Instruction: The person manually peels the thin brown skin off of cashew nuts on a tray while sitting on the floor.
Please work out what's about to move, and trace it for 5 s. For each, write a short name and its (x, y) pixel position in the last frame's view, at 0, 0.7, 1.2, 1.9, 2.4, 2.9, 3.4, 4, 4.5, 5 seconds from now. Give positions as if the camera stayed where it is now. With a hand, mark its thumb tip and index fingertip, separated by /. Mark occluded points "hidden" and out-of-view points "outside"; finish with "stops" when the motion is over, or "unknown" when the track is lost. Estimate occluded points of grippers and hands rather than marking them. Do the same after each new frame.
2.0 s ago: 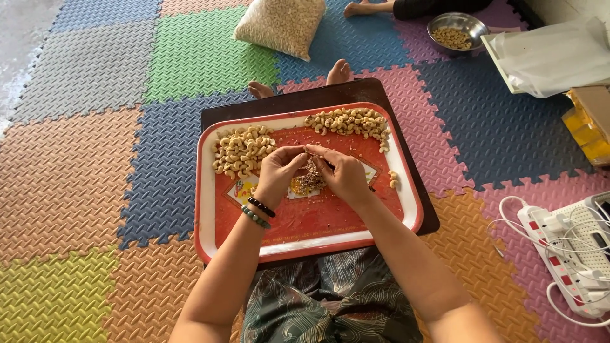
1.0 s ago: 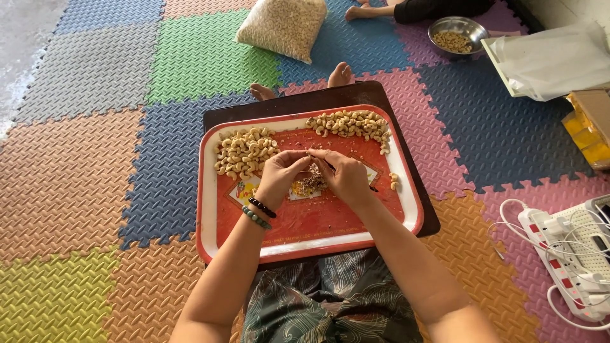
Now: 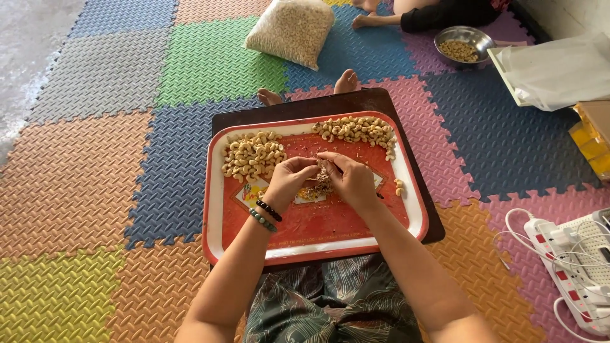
left hand: (316, 167)/(316, 161) (313, 167)/(315, 161) (308, 162)/(311, 155) stops

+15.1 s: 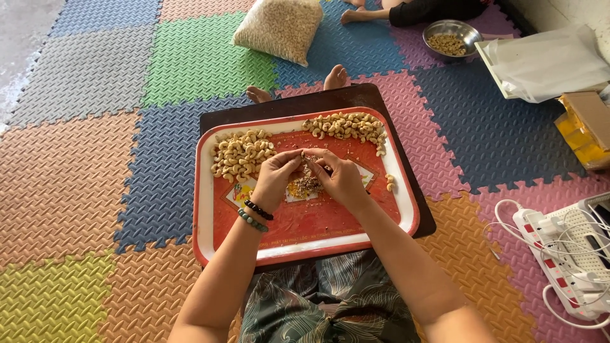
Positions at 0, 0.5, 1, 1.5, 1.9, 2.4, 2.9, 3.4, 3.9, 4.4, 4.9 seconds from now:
small dark peeling knife: (328, 171) (329, 171) (340, 174) (335, 168) (331, 169) (336, 171) (330, 170) (339, 173) (333, 171) stops

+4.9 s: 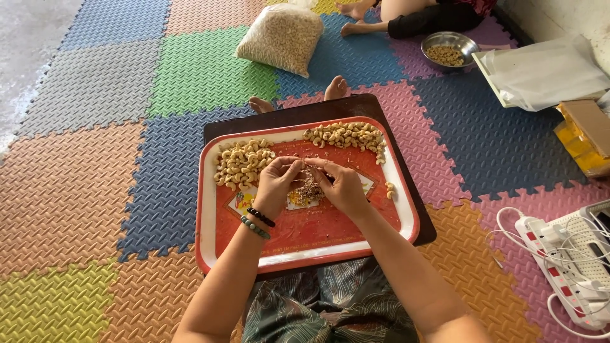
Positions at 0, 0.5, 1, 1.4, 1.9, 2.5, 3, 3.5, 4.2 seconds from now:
small dark peeling knife: (331, 178) (331, 178) (332, 175) (330, 177) (331, 178) (331, 178) (363, 165) (423, 193) (417, 189)
cashew nut: (303, 163) (304, 162) (308, 161) (303, 162) (306, 163) (306, 165) (296, 163) (284, 161) hidden
left hand: (298, 161)/(299, 159) (305, 167)/(302, 158) (306, 168)/(304, 158) (305, 168)/(301, 161) (307, 169)/(303, 164) (308, 169)/(305, 165) (298, 163)/(297, 158) (292, 162)/(291, 150) (282, 172)/(298, 153)
right hand: (309, 171)/(304, 160) (310, 169)/(306, 160) (314, 164)/(309, 157) (311, 169)/(307, 161) (310, 170)/(305, 159) (312, 170)/(307, 165) (345, 151)/(340, 139) (391, 195)/(380, 172) (386, 193)/(376, 173)

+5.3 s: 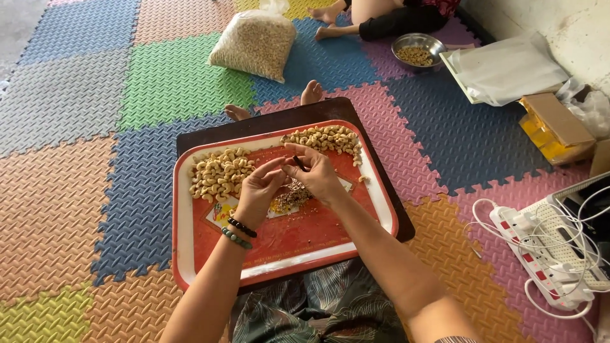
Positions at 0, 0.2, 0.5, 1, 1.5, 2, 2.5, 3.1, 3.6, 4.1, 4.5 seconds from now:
small dark peeling knife: (307, 170) (307, 169) (307, 175) (307, 178) (308, 182) (310, 180) (310, 181) (308, 180) (311, 180) (307, 182) (308, 185)
right hand: (280, 168)/(284, 145) (283, 166)/(289, 144) (287, 170)/(282, 158) (283, 171)/(278, 159) (284, 171)/(277, 161) (288, 169)/(281, 158) (285, 173)/(280, 164) (285, 171)/(280, 161) (287, 171)/(282, 167) stops

